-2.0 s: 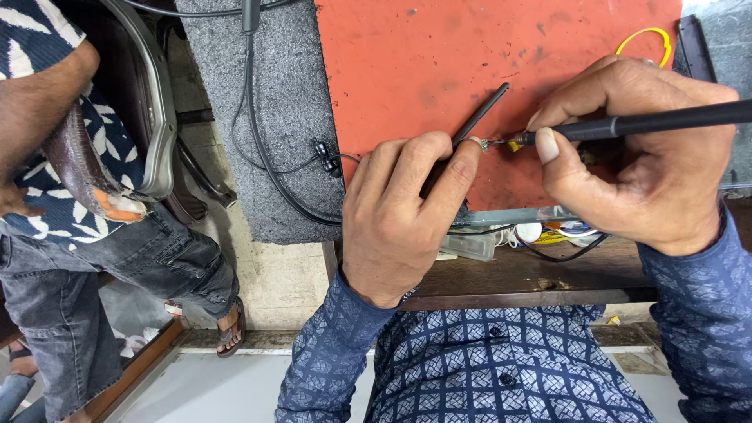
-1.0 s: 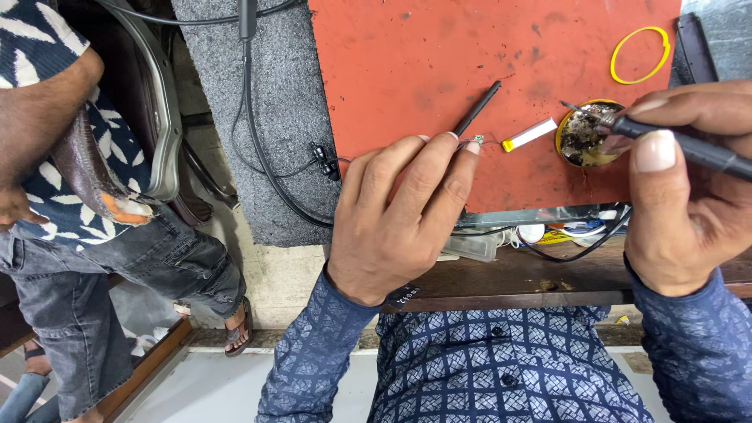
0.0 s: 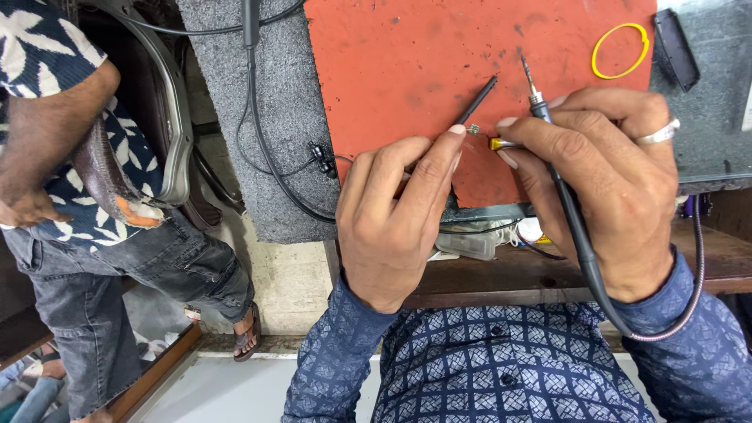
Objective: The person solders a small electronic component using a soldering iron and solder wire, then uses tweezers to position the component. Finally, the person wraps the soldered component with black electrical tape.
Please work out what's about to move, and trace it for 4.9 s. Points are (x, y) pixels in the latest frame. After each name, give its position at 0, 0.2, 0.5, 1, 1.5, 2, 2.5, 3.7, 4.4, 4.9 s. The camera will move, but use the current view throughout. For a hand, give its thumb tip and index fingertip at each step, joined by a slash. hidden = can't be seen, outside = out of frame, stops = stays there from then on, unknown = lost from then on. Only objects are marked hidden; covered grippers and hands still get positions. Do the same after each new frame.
black soldering iron: (566, 200) (574, 198) (566, 209) (549, 234) (569, 251) (575, 220) (581, 205) (645, 182) (620, 243) (598, 234)
round yellow flux tin: (580, 120) (580, 120) (580, 120) (580, 120) (580, 120) (580, 120) hidden (586, 117) (524, 101) (524, 101)
small silver battery with yellow end: (505, 143) (516, 141) (515, 142) (494, 160) (483, 180) (491, 176) hidden (492, 185) (479, 174) (486, 151)
black neckband earphone: (470, 109) (472, 104) (465, 113) (466, 115) (479, 125) (508, 119) (521, 109) (513, 105) (485, 95) (463, 85)
left hand: (450, 164)/(453, 128) (449, 161)/(449, 129) (455, 168)/(452, 149) (456, 155)/(437, 130) (460, 156)/(467, 118) (482, 163)/(497, 111) (502, 152)/(485, 47) (498, 131)/(502, 98) (480, 115)/(472, 93) (462, 107)/(443, 92)
right hand: (507, 144)/(512, 123) (509, 145)/(519, 117) (509, 148)/(522, 120) (504, 168)/(509, 154) (517, 174)/(526, 165) (516, 140)/(559, 136) (526, 127)/(571, 129) (571, 149)/(648, 98) (561, 179)/(570, 130) (549, 172)/(563, 137)

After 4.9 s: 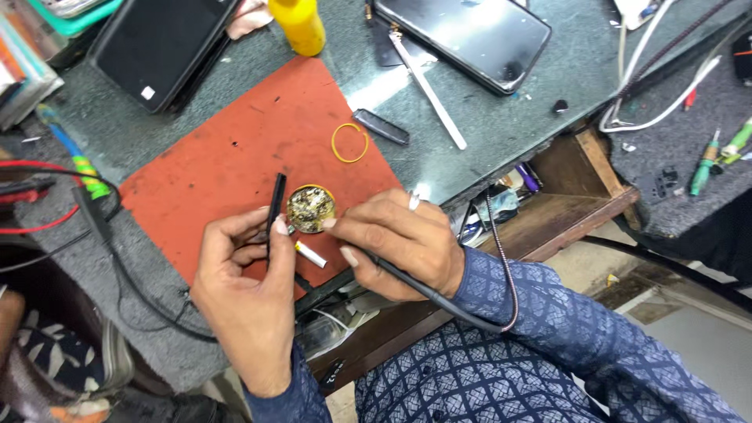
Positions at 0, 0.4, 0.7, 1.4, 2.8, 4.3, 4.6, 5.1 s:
black soldering iron: (399, 274) (423, 255) (425, 255) (427, 256) (409, 246) (436, 218) (434, 218) (419, 247)
small silver battery with yellow end: (310, 254) (310, 254) (310, 254) (310, 254) (310, 254) (333, 219) (331, 218) (340, 219)
black neckband earphone: (276, 206) (305, 183) (305, 183) (307, 181) (297, 185) (296, 173) (286, 179) (299, 186)
left hand: (282, 220)/(265, 215) (312, 196)/(299, 191) (313, 196)/(294, 192) (313, 198)/(296, 171) (300, 204)/(288, 186) (296, 200)/(289, 178) (288, 208)/(281, 185) (303, 214)/(291, 186)
right hand: (350, 244)/(336, 222) (379, 221)/(369, 199) (379, 221)/(369, 199) (382, 221)/(375, 199) (372, 216)/(369, 200) (393, 190)/(387, 160) (398, 190)/(388, 160) (362, 220)/(368, 188)

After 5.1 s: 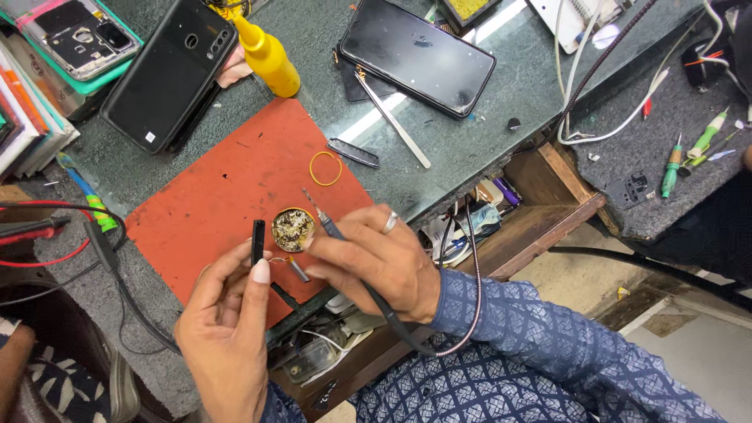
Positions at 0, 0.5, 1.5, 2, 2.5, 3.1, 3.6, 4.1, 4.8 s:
black soldering iron: (368, 288) (347, 313) (342, 279) (339, 270) (338, 271) (448, 168) (476, 297) (444, 273) (405, 239)
metal tweezers: (392, 118) (392, 118) (392, 118) (392, 118) (392, 118) (392, 118) (402, 267) (221, 358) (231, 313)
small silver battery with yellow end: (297, 269) (293, 269) (303, 287) stops
black neckband earphone: (257, 243) (252, 243) (281, 224) (281, 228) (282, 231) (271, 234) stops
left hand: (263, 269)/(251, 243) (258, 268)/(252, 244) (277, 258)/(268, 236) (276, 260)/(264, 235) (278, 262)/(266, 232) (245, 270)/(232, 250) (331, 331)/(316, 302) (264, 318)/(248, 308) (267, 288)/(250, 283)
right hand: (314, 268)/(309, 241) (299, 288)/(295, 266) (288, 265)/(284, 248) (296, 252)/(289, 241) (296, 250)/(289, 244) (423, 139)/(422, 131) (403, 276)/(394, 266) (393, 229)/(381, 203) (357, 219)/(359, 200)

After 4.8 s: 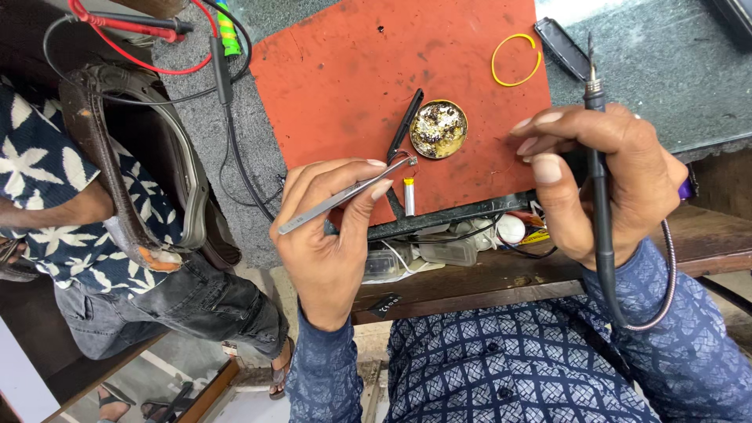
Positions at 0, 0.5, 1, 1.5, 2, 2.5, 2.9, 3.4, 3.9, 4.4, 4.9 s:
black soldering iron: (600, 194) (594, 198) (600, 202) (568, 192) (570, 215) (561, 218) (556, 217) (552, 208) (546, 209) stops
metal tweezers: (343, 195) (349, 191) (347, 174) (368, 167) (382, 162) (381, 157) (384, 156) (382, 155) (381, 158) stops
black neckband earphone: (405, 121) (405, 121) (412, 119) (427, 113) (432, 110) (433, 107) stops
left hand: (387, 184)/(373, 170) (390, 175)/(375, 165) (391, 163)/(376, 154) (409, 152)/(396, 146) (417, 152)/(407, 144) (417, 148)/(407, 139) (420, 142)/(409, 137) (417, 146)/(405, 144) stops
right hand: (541, 144)/(557, 119) (527, 146)/(552, 127) (555, 150)/(552, 121) (524, 145)/(544, 122) (502, 168)/(506, 150) (489, 167)/(495, 161) (478, 172)/(491, 161) (474, 161)/(490, 151) (471, 166)/(489, 160) (468, 169)/(487, 166) (468, 173)/(485, 167)

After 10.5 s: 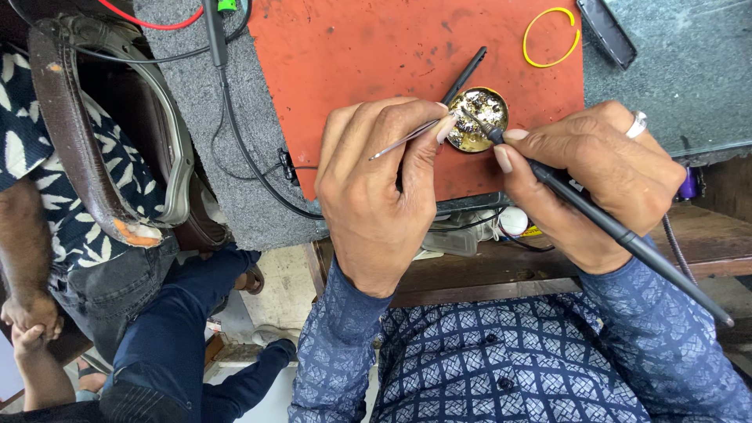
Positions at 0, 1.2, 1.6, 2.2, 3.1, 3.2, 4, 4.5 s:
black soldering iron: (578, 200) (585, 202) (580, 203) (575, 205) (511, 217) (489, 220) (474, 227) (485, 207)
metal tweezers: (408, 139) hidden (408, 139) (409, 140) (356, 198) (361, 200) (404, 173) (403, 189)
round yellow flux tin: (477, 120) (477, 120) (477, 120) (477, 120) (477, 120) (477, 120) (477, 120) (474, 95)
small silver battery with yellow end: hidden hidden hidden hidden (425, 177) (425, 177) (423, 171) (433, 154)
black neckband earphone: (464, 75) (464, 75) (464, 75) (464, 75) (464, 75) (464, 75) (414, 108) (403, 120)
right hand: (496, 151)/(522, 154) (501, 146)/(524, 149) (498, 151)/(521, 150) (497, 151)/(522, 153) (443, 200)/(475, 173) (427, 202)/(459, 175) (439, 181)/(441, 172) (461, 184)/(445, 159)

